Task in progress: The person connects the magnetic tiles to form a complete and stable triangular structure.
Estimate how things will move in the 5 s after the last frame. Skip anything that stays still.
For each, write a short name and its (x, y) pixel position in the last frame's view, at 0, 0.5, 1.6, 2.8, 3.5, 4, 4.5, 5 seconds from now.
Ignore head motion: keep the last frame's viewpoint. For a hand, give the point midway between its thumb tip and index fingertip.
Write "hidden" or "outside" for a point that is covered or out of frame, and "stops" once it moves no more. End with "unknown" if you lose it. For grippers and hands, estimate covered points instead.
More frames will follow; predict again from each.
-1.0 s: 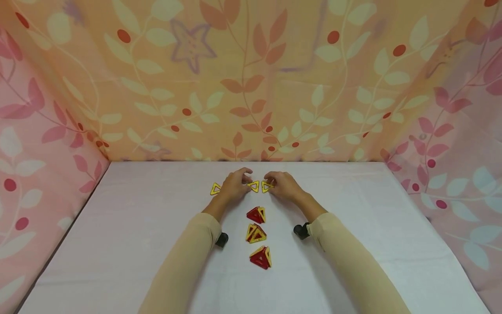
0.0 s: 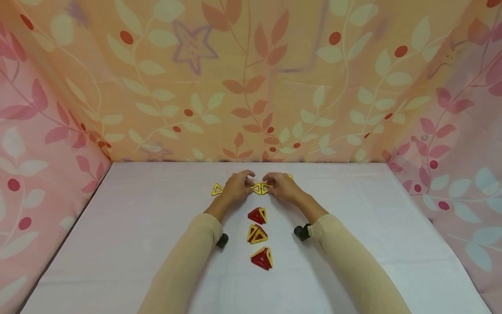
yellow and red triangular magnetic tile: (217, 189) (217, 189) (217, 189) (218, 190) (227, 187) (235, 184) (242, 182) (248, 183)
left hand: (253, 184) (253, 184) (252, 185) (211, 181) (222, 181) (231, 178) (238, 177) (244, 177)

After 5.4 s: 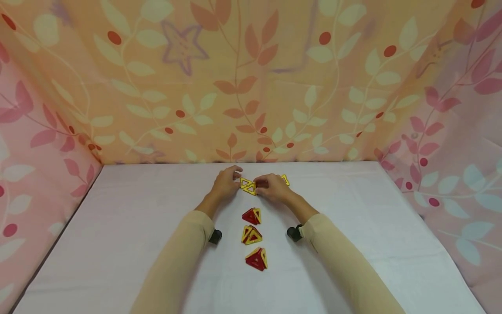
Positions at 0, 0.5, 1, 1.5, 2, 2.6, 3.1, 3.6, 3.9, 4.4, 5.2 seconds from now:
left hand: (240, 178) (241, 178) (242, 175) (246, 177) (247, 180) (248, 182) (248, 185) (249, 189) (249, 190) (249, 189) (249, 183)
right hand: (253, 187) (253, 187) (252, 187) (253, 187) (253, 187) (252, 188) (253, 188) (253, 188) (254, 188) (254, 188) (262, 182)

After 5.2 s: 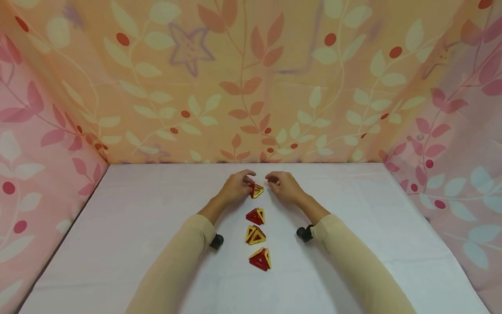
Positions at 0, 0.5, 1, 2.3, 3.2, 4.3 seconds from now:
yellow and red triangular magnetic tile: (287, 181) (285, 181) (283, 182) (266, 190) (263, 191) (262, 188)
right hand: (266, 182) (286, 177) (284, 181) (267, 189) (264, 189) (260, 185)

